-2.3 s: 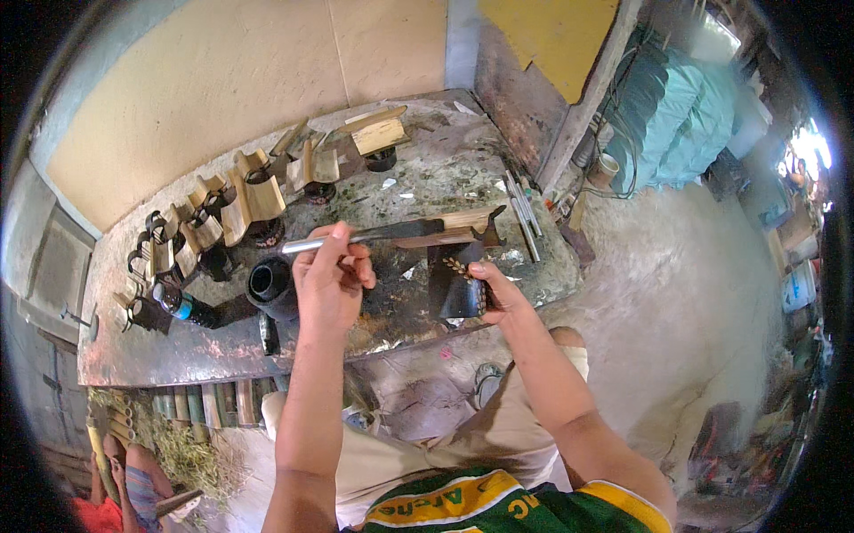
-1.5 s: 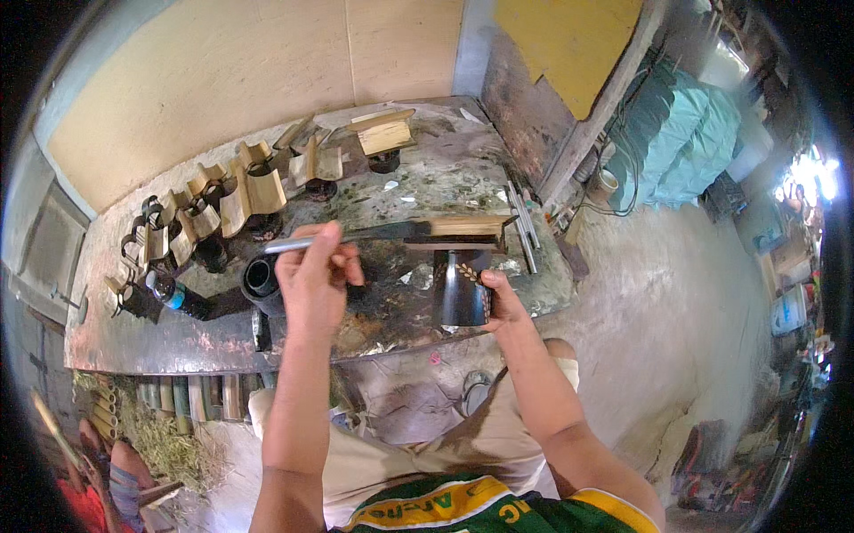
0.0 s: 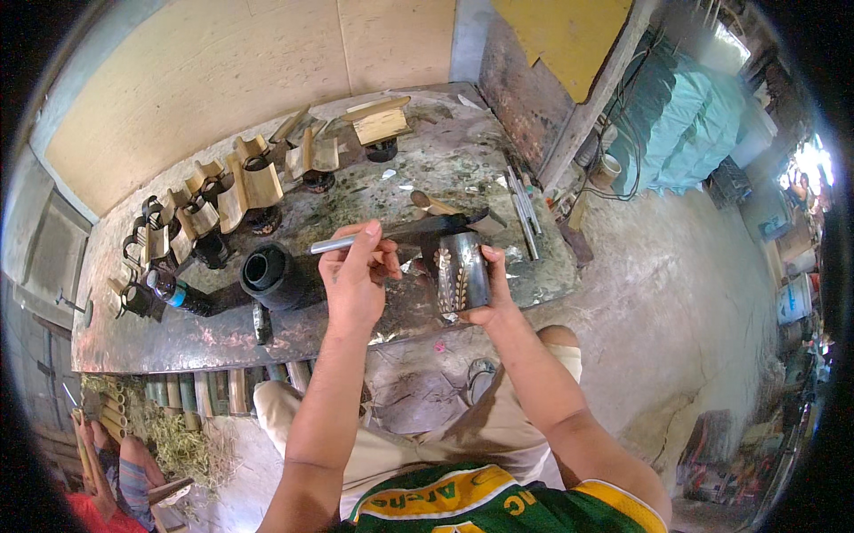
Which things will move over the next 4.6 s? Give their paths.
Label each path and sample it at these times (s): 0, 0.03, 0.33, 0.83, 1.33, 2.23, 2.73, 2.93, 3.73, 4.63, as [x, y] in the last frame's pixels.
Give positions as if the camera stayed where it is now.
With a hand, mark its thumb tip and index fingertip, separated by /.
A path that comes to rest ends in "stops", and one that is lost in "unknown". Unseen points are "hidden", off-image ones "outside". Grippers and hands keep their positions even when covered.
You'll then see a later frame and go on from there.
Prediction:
silver-handled paintbrush: [390, 232] [385, 232] [360, 236] [318, 241] [347, 221] [347, 197] [338, 197] [322, 200] [402, 216] [404, 213]
small bamboo house with carved flower: [460, 259] [460, 259] [454, 258] [465, 248] [456, 254] [454, 251] [457, 249] [459, 249] [471, 257] [486, 250]
left hand: [370, 224]/[373, 228] [365, 225]/[369, 228] [340, 230]/[345, 235] [306, 238]/[311, 239] [344, 223]/[342, 214] [345, 194]/[343, 189] [330, 194]/[330, 188] [306, 202]/[307, 196] [375, 209]/[380, 214] [383, 209]/[386, 210]
right hand: [484, 243]/[437, 245] [486, 243]/[437, 243] [492, 242]/[434, 239] [509, 235]/[445, 234] [489, 238]/[437, 243] [488, 237]/[435, 242] [484, 238]/[439, 242] [487, 240]/[456, 242] [513, 237]/[450, 234] [525, 236]/[461, 231]

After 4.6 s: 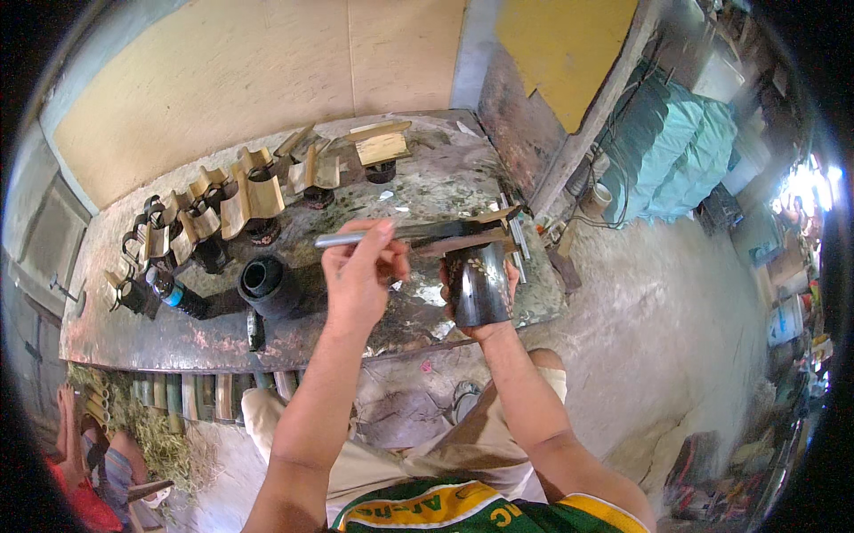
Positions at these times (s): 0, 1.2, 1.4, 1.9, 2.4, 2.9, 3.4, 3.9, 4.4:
silver-handled paintbrush: [400, 232] [329, 325] [335, 323] [339, 335] [341, 338] [345, 338] [346, 338] [354, 338] [357, 337]
small bamboo house with carved flower: [475, 270] [487, 243] [481, 219] [474, 141] [459, 133] stops
small bamboo house with pale roof: [380, 151] [380, 151] [380, 151] [380, 151] [380, 151] [381, 142] [397, 132] [388, 131] [388, 131]
left hand: [380, 227]/[383, 228] [338, 330]/[335, 316] [343, 331]/[340, 317] [347, 343]/[343, 332] [352, 348]/[348, 333] [357, 347]/[350, 333] [358, 347]/[351, 332] [364, 345]/[359, 328] [364, 351]/[362, 330]
right hand: [513, 260]/[453, 253] [491, 249]/[485, 246] [473, 232]/[489, 217] [477, 146]/[484, 138] [444, 161]/[467, 153] [374, 159]/[386, 145] [382, 146]/[399, 135] [322, 240]/[320, 217] [262, 238]/[265, 219]

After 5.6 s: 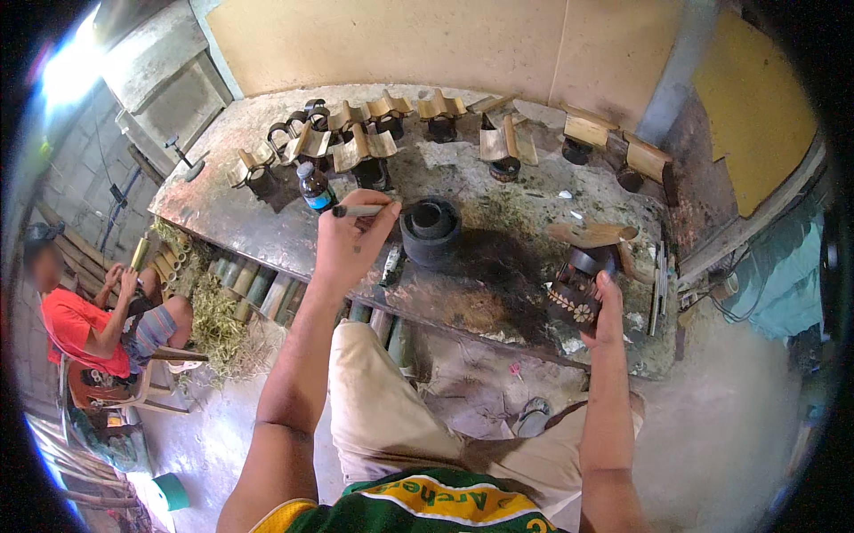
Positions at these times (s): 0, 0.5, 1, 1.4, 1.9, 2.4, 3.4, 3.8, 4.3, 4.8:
silver-handled paintbrush: [376, 211] [405, 210] [412, 252] [386, 225] [408, 246] [421, 235] [502, 242] [495, 228] [480, 225] [543, 248]
large bamboo house with barred windows: [584, 270] [577, 278] [571, 275] [571, 275] [570, 277] [561, 274] [572, 280] stops
left hand: [396, 210]/[388, 206] [417, 216]/[408, 212] [418, 251]/[421, 235] [387, 216]/[389, 220] [414, 250]/[412, 235] [418, 227]/[422, 223] [492, 233]/[490, 235] [486, 218]/[485, 222] [473, 215]/[472, 217] [551, 242]/[545, 241]
right hand: [602, 273]/[587, 263] [599, 273]/[577, 265] [590, 270]/[567, 264] [584, 270]/[568, 266] [578, 270]/[567, 266] [559, 275]/[566, 271] [573, 277]/[575, 281] [580, 276]/[575, 276] [581, 279]/[577, 282] [574, 276]/[569, 279]

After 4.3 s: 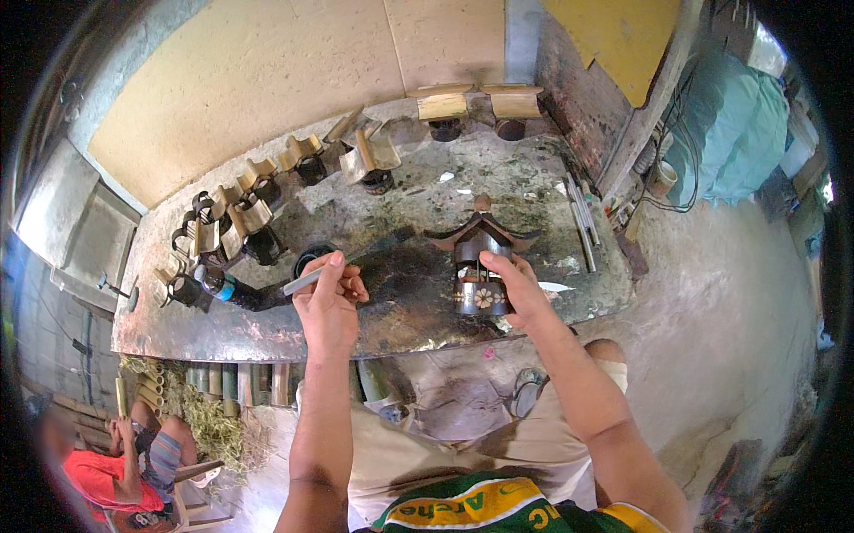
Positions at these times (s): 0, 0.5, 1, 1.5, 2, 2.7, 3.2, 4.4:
silver-handled paintbrush: [350, 259] [416, 252] [376, 240] [385, 241] [387, 246] [396, 238] [376, 222] [379, 233]
large bamboo house with barred windows: [482, 260] [473, 265] stops
left hand: [336, 254]/[341, 254] [419, 243]/[417, 243] [368, 241]/[368, 235] [395, 245]/[394, 235] [404, 248]/[402, 233] [402, 245]/[399, 231] [392, 229]/[390, 219] [395, 242]/[392, 229]
right hand: [482, 257]/[492, 255] [472, 258]/[477, 259] [474, 262]/[494, 261] [467, 267]/[478, 263] [464, 272]/[479, 266] [465, 266]/[475, 265] [465, 267]/[473, 267] [468, 268]/[470, 269]

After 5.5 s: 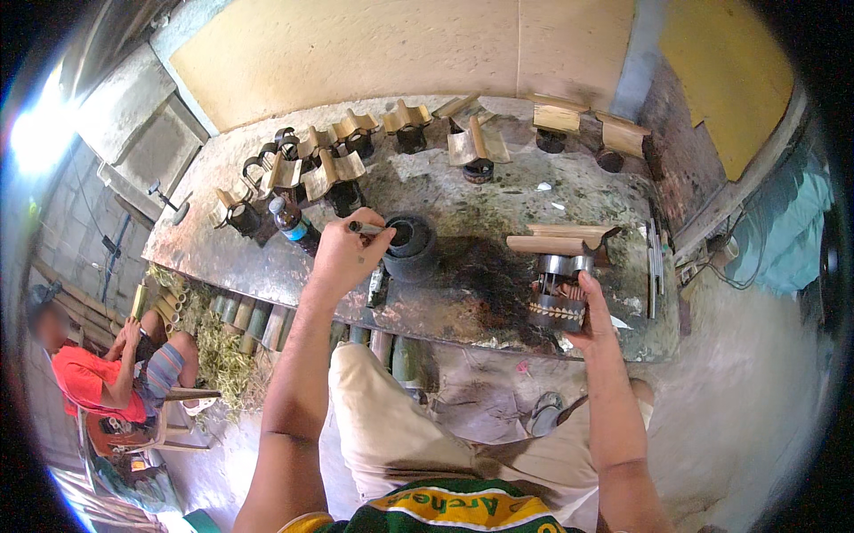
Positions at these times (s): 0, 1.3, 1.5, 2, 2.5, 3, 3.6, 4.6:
silver-handled paintbrush: [374, 231] [479, 242] [520, 244] [441, 232] [487, 239] [358, 235] [386, 267] [345, 261]
left hand: [391, 233]/[379, 230] [461, 231]/[465, 234] [512, 233]/[512, 236] [428, 223]/[432, 227] [479, 232]/[479, 231] [368, 231]/[361, 234] [393, 267]/[391, 255] [355, 249]/[352, 246]
right hand: [581, 272]/[553, 267] [554, 276]/[538, 274] [561, 277]/[542, 273] [573, 270]/[549, 271] [570, 268]/[545, 268] [581, 269]/[562, 263] [585, 268]/[558, 261] [571, 269]/[544, 272]

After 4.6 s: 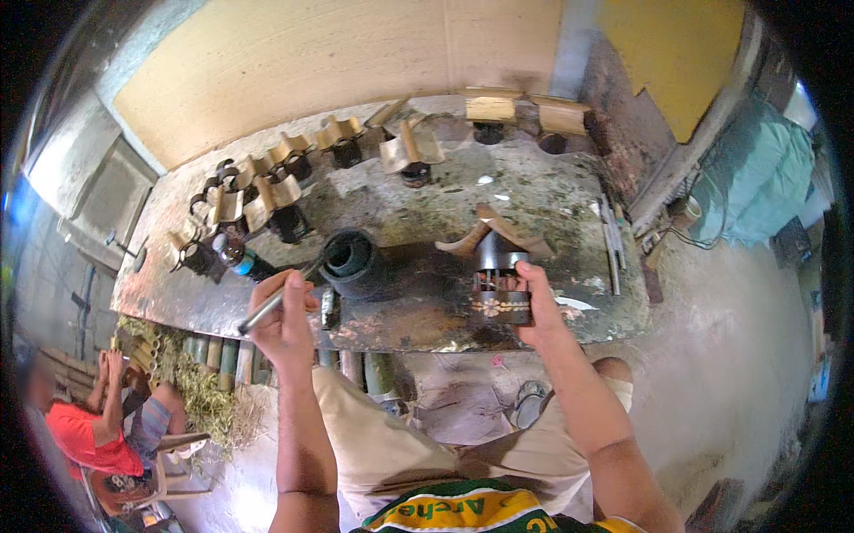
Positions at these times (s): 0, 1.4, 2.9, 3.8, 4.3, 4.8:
silver-handled paintbrush: [287, 290] [370, 251] [388, 220] [397, 253] [405, 298] [410, 301]
large bamboo house with barred windows: [499, 266] [513, 263] [523, 262] [548, 262] [568, 235] [572, 237]
left hand: [294, 278]/[292, 274] [352, 246]/[356, 248] [361, 217]/[370, 217] [374, 246]/[380, 251] [410, 301]/[403, 291] [416, 306]/[410, 292]
right hand: [521, 261]/[494, 268] [542, 253]/[498, 259] [553, 257]/[512, 254] [591, 253]/[522, 245] [554, 266]/[570, 236] [593, 254]/[606, 220]

